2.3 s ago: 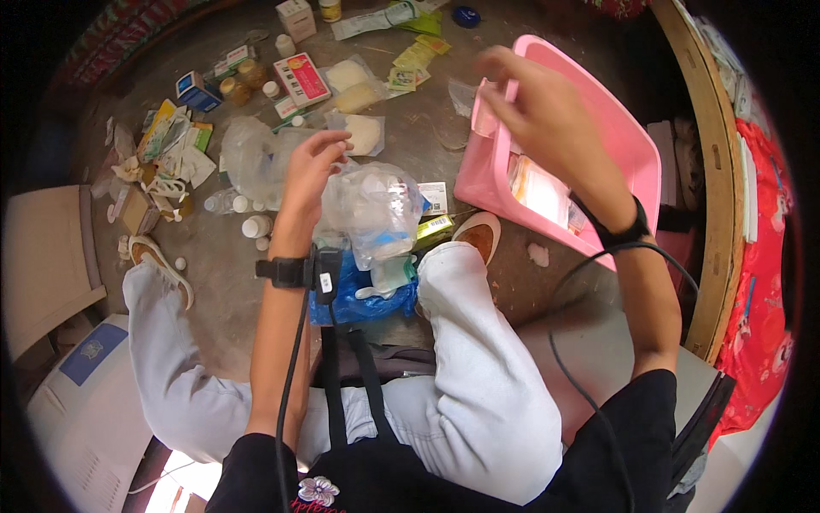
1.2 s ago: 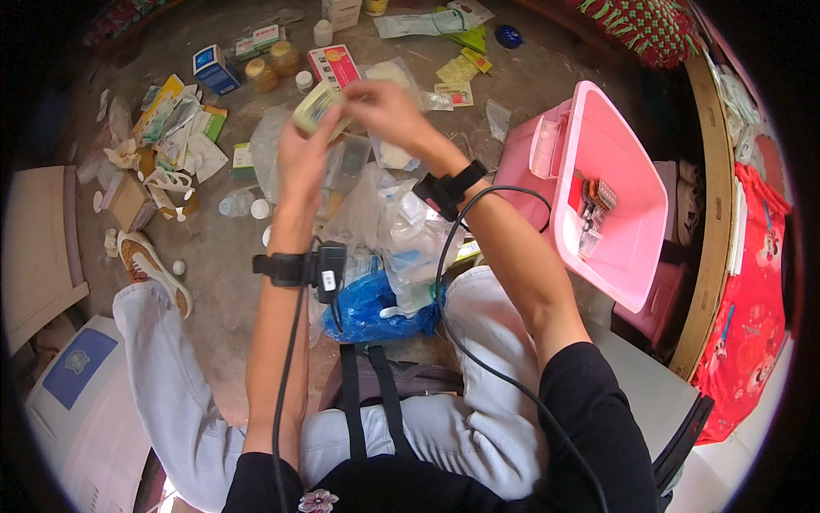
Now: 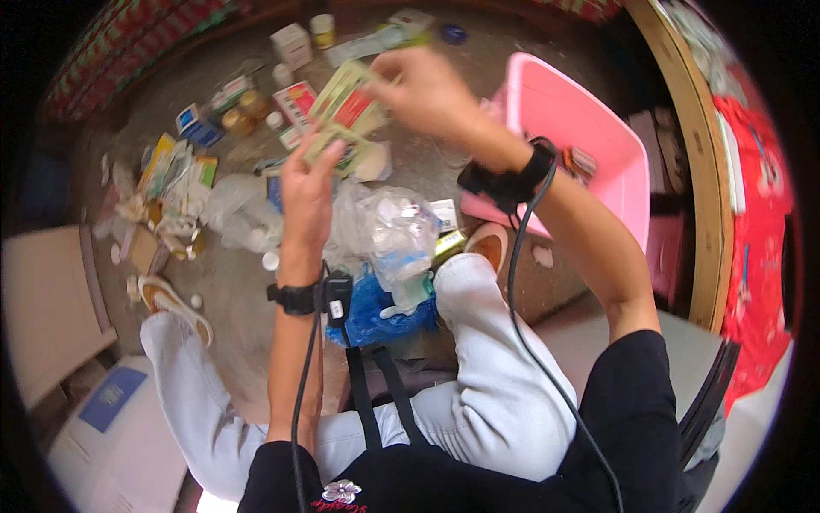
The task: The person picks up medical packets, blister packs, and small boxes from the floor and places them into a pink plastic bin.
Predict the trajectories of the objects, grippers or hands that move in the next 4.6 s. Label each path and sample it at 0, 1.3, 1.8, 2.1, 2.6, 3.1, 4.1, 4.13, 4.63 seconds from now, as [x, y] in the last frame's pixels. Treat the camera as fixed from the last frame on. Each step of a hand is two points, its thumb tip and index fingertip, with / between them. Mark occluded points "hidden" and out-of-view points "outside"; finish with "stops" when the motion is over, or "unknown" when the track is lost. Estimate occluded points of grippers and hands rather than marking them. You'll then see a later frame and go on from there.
pale yellow sachet with red print: [348, 97] [511, 167] [498, 177] [499, 176] [503, 173] [483, 195] [482, 198] [481, 198] hidden
pale yellow-green printed sachet: [329, 142] [407, 217] [414, 218] [411, 216] [410, 216] [413, 218] [413, 212] [413, 212] [428, 212]
left hand: [339, 144]/[340, 126] [417, 222]/[415, 215] [424, 225]/[421, 216] [423, 224]/[419, 214] [422, 223]/[419, 214] [423, 224]/[421, 216] [428, 217]/[423, 207] [427, 217]/[422, 207] [441, 216]/[433, 207]
right hand: [365, 89]/[375, 81] [526, 168]/[528, 167] [515, 179]/[517, 177] [515, 178]/[510, 169] [518, 175]/[515, 170] [497, 193]/[497, 193] [493, 197]/[497, 198] [491, 195]/[495, 197] [525, 155]/[530, 162]

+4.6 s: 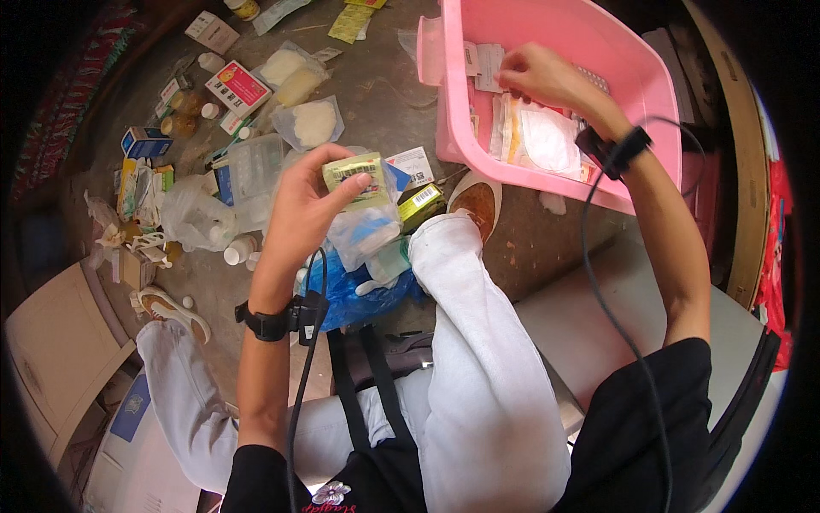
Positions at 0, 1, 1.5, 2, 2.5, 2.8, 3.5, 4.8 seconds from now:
pale yellow-green printed sachet: [355, 178] [476, 56] [460, 55] [473, 58] hidden hidden hidden hidden
gold foil sachet strip: [351, 22] [351, 22] [351, 22] [351, 22] [351, 22] [351, 22] [346, 18] [323, 102]
bright yellow sachet with red label: [366, 3] [366, 3] [366, 3] [366, 3] [366, 3] [366, 3] hidden [332, 81]
left hand: [370, 181]/[362, 170] [349, 171]/[349, 156] [345, 177]/[350, 163] [349, 177]/[357, 163] [344, 175]/[353, 163] [326, 166]/[337, 148] [204, 142]/[214, 132] [316, 132]/[312, 118]
right hand: [497, 78]/[506, 86] [500, 49]/[499, 55] [471, 52]/[480, 58] [470, 58]/[484, 69] [482, 52]/[479, 57] outside [332, 35]/outside [340, 101]/[347, 86]

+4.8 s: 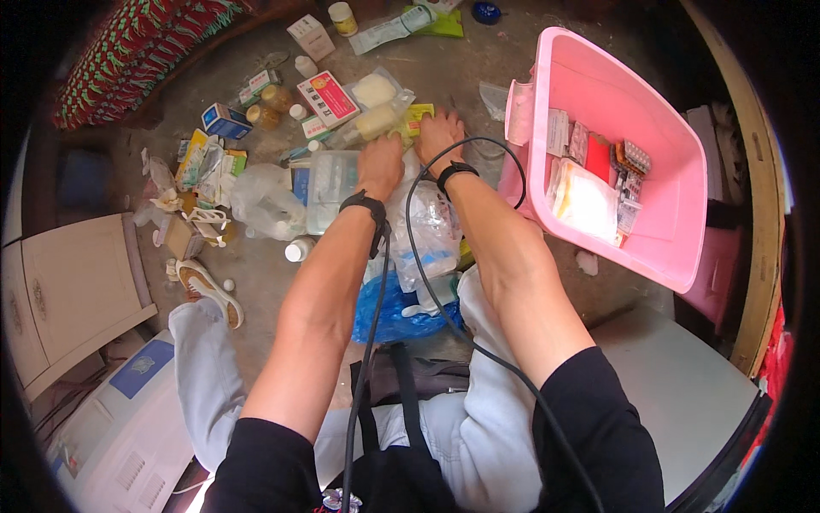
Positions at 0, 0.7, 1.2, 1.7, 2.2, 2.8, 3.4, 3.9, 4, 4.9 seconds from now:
gold foil sachet strip: [407, 132] [363, 158] [359, 206] [359, 220] [370, 228] [292, 182] [286, 184] [261, 175] [268, 168] [300, 210]
bright yellow sachet with red label: [419, 114] [428, 106] [431, 112] [439, 113] [426, 125] [321, 146] [325, 149] [304, 151] [305, 156] [519, 173]
left hand: [394, 158]/[392, 143] [340, 179]/[352, 162] [342, 214]/[352, 203] [337, 231]/[346, 220] [345, 235]/[355, 228] [288, 171]/[285, 176] [261, 204]/[274, 180] [244, 182]/[250, 170] [251, 178]/[259, 167] [292, 210]/[285, 199]
right hand: [419, 134]/[428, 121] [409, 136]/[407, 125] [424, 135]/[417, 116] [429, 131]/[431, 113] [438, 123]/[445, 114] [327, 122]/[317, 123] [327, 138]/[326, 131] [313, 136]/[307, 137] [309, 141]/[305, 141] [535, 142]/[509, 120]

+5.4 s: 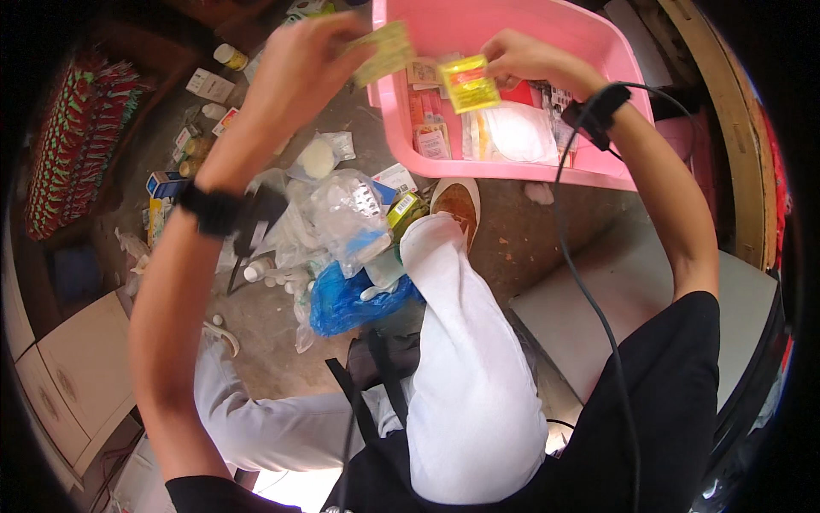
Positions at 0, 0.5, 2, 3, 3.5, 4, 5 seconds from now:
gold foil sachet strip: [383, 53] [439, 82] [441, 75] [422, 71] [422, 72] [441, 64] [432, 14]
bright yellow sachet with red label: [469, 83] [441, 138] stops
left hand: [367, 55]/[362, 38] [429, 71]/[433, 65] [424, 74]/[417, 73] [285, 160]/[294, 155] [287, 166]/[296, 161] [289, 159]/[298, 152] [456, 57]/[445, 56]
right hand: [484, 73]/[484, 74] [451, 129]/[449, 128] [438, 91]/[431, 86] [427, 65]/[434, 68] [422, 65]/[439, 72] [459, 50]/[450, 49] outside

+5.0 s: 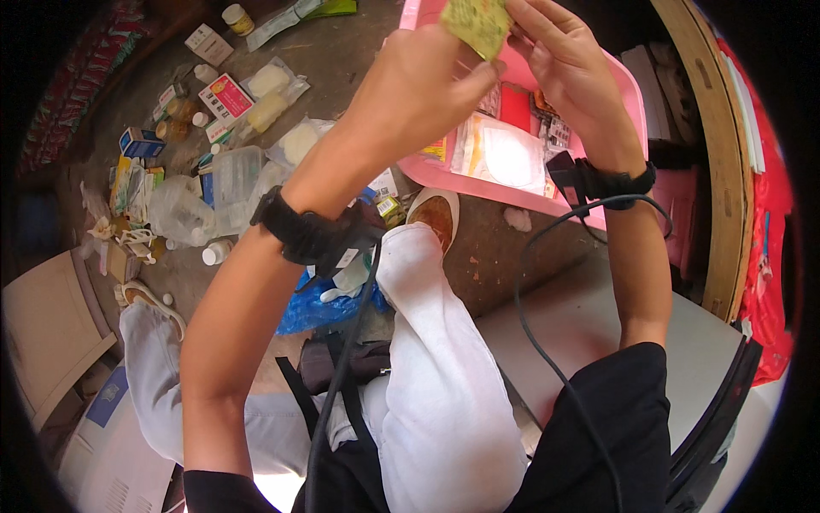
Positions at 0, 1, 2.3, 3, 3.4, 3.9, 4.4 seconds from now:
gold foil sachet strip: [477, 22] [482, 91] [458, 93] [462, 78] [460, 81] [459, 89] [459, 89]
left hand: [495, 70]/[479, 67] [434, 74]/[430, 75] [440, 114]/[439, 106] [444, 114]/[449, 96] [445, 123]/[455, 103] [441, 123]/[450, 107] [446, 116]/[454, 102]
right hand: [517, 5]/[497, 7] [492, 75]/[491, 65] [466, 96]/[464, 90] [464, 92]/[467, 86] [474, 108]/[475, 100] [483, 127]/[478, 111] [477, 116]/[472, 105]

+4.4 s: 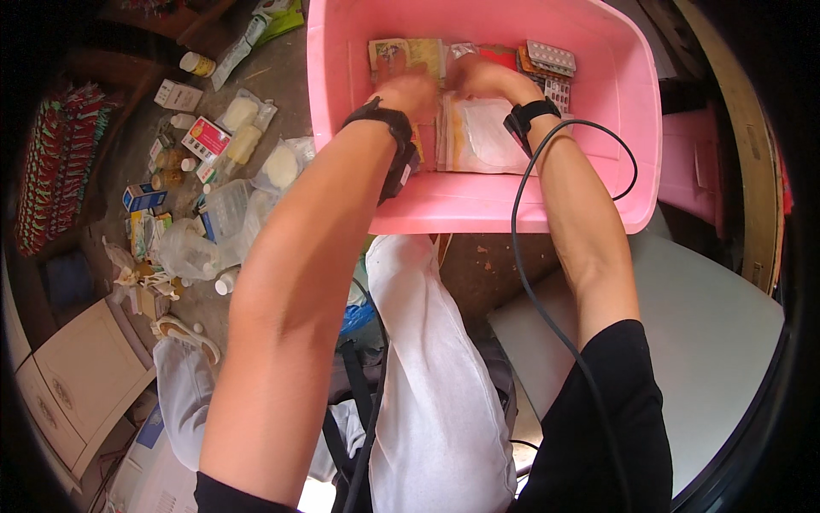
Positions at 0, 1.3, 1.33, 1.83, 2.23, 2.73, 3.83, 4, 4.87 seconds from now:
clear bag of yellowish powder: [242, 144] [242, 144] [242, 144] [339, 87] [511, 41] [504, 76] [505, 88] [515, 96] [521, 77]
left hand: [420, 105]/[429, 88] [238, 177]/[224, 168] [235, 177]/[222, 169] [181, 151]/[183, 146] [236, 79]/[244, 51] [369, 135]/[379, 121] [253, 163]/[266, 152] [258, 163]/[272, 154] [265, 166]/[276, 160]
right hand: [457, 96]/[451, 86] [268, 158]/[245, 134] [264, 158]/[239, 135] [196, 165]/[193, 156] outside [496, 49]/[511, 48] [493, 67]/[511, 67] [496, 77]/[515, 76] [512, 64]/[523, 67]

